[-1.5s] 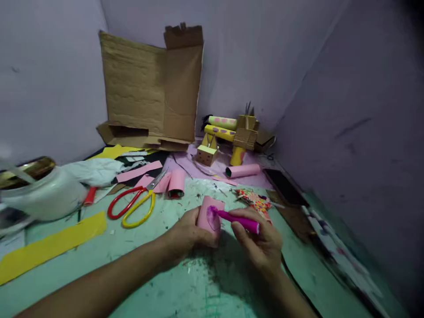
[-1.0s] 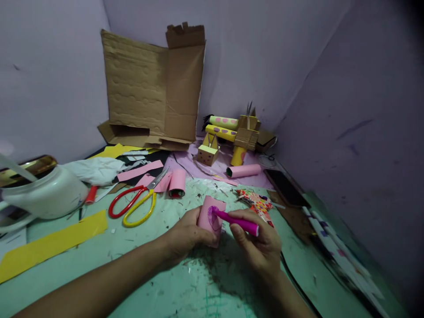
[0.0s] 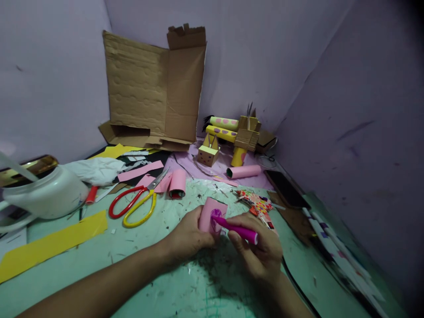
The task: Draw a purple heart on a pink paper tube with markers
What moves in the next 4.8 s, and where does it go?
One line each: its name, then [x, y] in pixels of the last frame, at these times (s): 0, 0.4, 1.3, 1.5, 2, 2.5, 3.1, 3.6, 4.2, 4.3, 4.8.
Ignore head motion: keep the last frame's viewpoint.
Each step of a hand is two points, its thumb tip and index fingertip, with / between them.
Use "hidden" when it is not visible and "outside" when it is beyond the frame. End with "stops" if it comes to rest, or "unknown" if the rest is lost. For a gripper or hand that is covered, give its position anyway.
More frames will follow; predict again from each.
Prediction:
purple marker: [237, 230] [239, 225] [243, 223] [242, 223] [244, 223] [243, 225] [242, 225] stops
right hand: [231, 232]/[226, 224] [234, 227]/[231, 219] [239, 223]/[236, 217] [238, 222]/[234, 217] [239, 223]/[235, 217] [238, 225]/[236, 218] [236, 227]/[234, 219] [234, 229]/[231, 222] [232, 230]/[228, 224] [233, 229]/[229, 222] [234, 227]/[230, 221]

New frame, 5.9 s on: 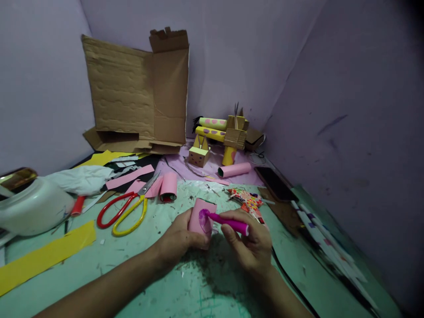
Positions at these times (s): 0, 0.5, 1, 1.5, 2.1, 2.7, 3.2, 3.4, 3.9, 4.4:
purple marker: [228, 222] [230, 221] [232, 221] [231, 222] [228, 223] [225, 229] [225, 228] [226, 229] [241, 221] [236, 222]
left hand: [209, 245]/[211, 224] [211, 243]/[213, 223] [211, 244]/[212, 222] [212, 243]/[213, 222] [210, 244]/[213, 222] [210, 245]/[211, 223] [212, 244]/[212, 224] [213, 246]/[212, 224] [210, 238]/[209, 222] [212, 235]/[209, 221]
right hand: [224, 226]/[220, 220] [226, 223]/[222, 217] [227, 223]/[223, 217] [227, 224]/[224, 218] [224, 226]/[220, 219] [221, 231]/[216, 225] [222, 231]/[216, 225] [221, 232]/[215, 227] [237, 218]/[234, 213] [230, 224]/[230, 218]

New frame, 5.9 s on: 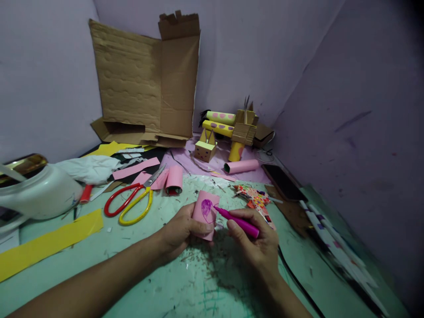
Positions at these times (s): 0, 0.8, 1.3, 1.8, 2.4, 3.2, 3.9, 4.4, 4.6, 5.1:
right hand: [230, 221]/[228, 216] [225, 224]/[224, 223] [227, 222]/[226, 219] [225, 223]/[223, 223] [226, 223]/[223, 221] [225, 226]/[223, 225] [227, 222]/[225, 219] [235, 219]/[234, 215] [228, 221]/[225, 216] [227, 220]/[224, 215]

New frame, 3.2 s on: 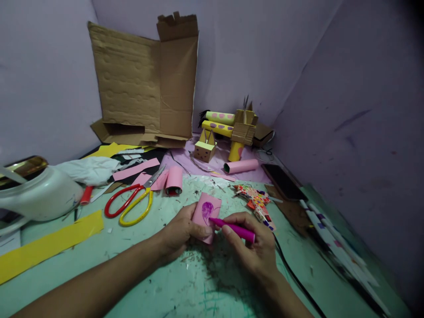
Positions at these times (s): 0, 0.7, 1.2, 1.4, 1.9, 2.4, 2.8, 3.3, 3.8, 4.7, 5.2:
purple marker: [233, 228] [234, 222] [243, 221] [236, 223] [235, 220] [235, 222] [239, 220] [239, 221] [238, 225] [247, 219] [245, 218]
left hand: [216, 236]/[213, 216] [216, 232]/[214, 214] [216, 229]/[213, 208] [217, 230]/[213, 209] [216, 231]/[212, 210] [216, 230]/[213, 209] [216, 230]/[212, 210] [217, 229]/[212, 209] [220, 228]/[215, 212] [220, 225]/[215, 207] [220, 224]/[212, 205]
right hand: [224, 226]/[222, 225] [226, 222]/[224, 218] [234, 219]/[233, 214] [227, 221]/[225, 216] [226, 220]/[223, 215] [228, 222]/[224, 218] [230, 219]/[227, 215] [231, 219]/[229, 216] [230, 221]/[229, 219] [238, 220]/[237, 212] [237, 215]/[237, 210]

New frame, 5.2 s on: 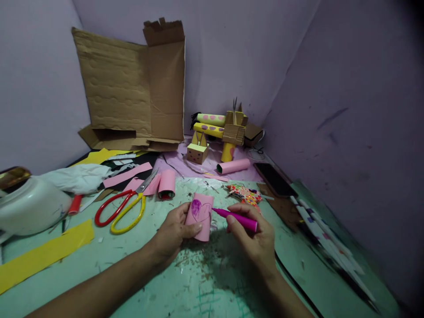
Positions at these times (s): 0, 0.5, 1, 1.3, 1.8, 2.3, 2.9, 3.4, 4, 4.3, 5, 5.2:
purple marker: [236, 218] [227, 228] [230, 224] [229, 224] [225, 227] [224, 228] [226, 227] [226, 226] [224, 226] [223, 227] [221, 232] [222, 232]
left hand: [211, 226]/[205, 207] [210, 226]/[204, 208] [210, 229]/[205, 208] [208, 229]/[204, 208] [207, 229]/[203, 208] [207, 230]/[203, 207] [206, 230]/[202, 208] [206, 231]/[202, 208] [206, 232]/[203, 208] [206, 231]/[203, 208] [208, 234]/[210, 214] [208, 239]/[213, 216]
right hand: [229, 215]/[228, 211] [221, 225]/[215, 223] [223, 222]/[217, 218] [222, 223]/[216, 218] [219, 225]/[213, 221] [217, 228]/[211, 223] [219, 228]/[213, 221] [219, 227]/[213, 221] [218, 226]/[212, 221] [217, 227]/[211, 223] [215, 231]/[209, 228] [216, 231]/[209, 228]

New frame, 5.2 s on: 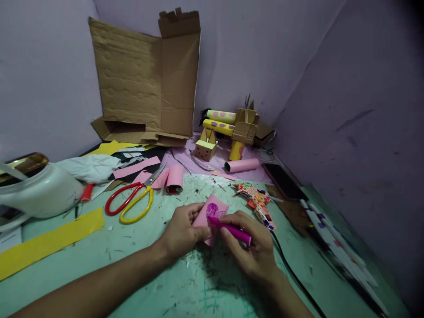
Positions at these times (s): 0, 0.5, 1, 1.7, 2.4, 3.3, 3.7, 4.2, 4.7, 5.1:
pink paper tube with heart drawing: [210, 219] [212, 221] [211, 220] [210, 218] [209, 217] [209, 217] [208, 216] [208, 215] [207, 213] [208, 210]
purple marker: [231, 230] [233, 234] [237, 225] [233, 229] [234, 230] [238, 225] [234, 229] [240, 225] [234, 227] [239, 221]
left hand: [216, 235]/[222, 213] [216, 236]/[222, 217] [217, 235]/[220, 215] [216, 238]/[220, 218] [214, 236]/[219, 212] [215, 235]/[218, 212] [216, 234]/[217, 209] [214, 233]/[214, 207] [215, 230]/[212, 204] [216, 225]/[215, 204]
right hand: [224, 228]/[218, 225] [226, 231]/[221, 231] [231, 224]/[225, 223] [226, 225]/[222, 224] [228, 226]/[222, 226] [232, 222]/[227, 221] [228, 225]/[223, 224] [232, 220]/[227, 219] [228, 223]/[223, 222] [233, 218]/[229, 215]

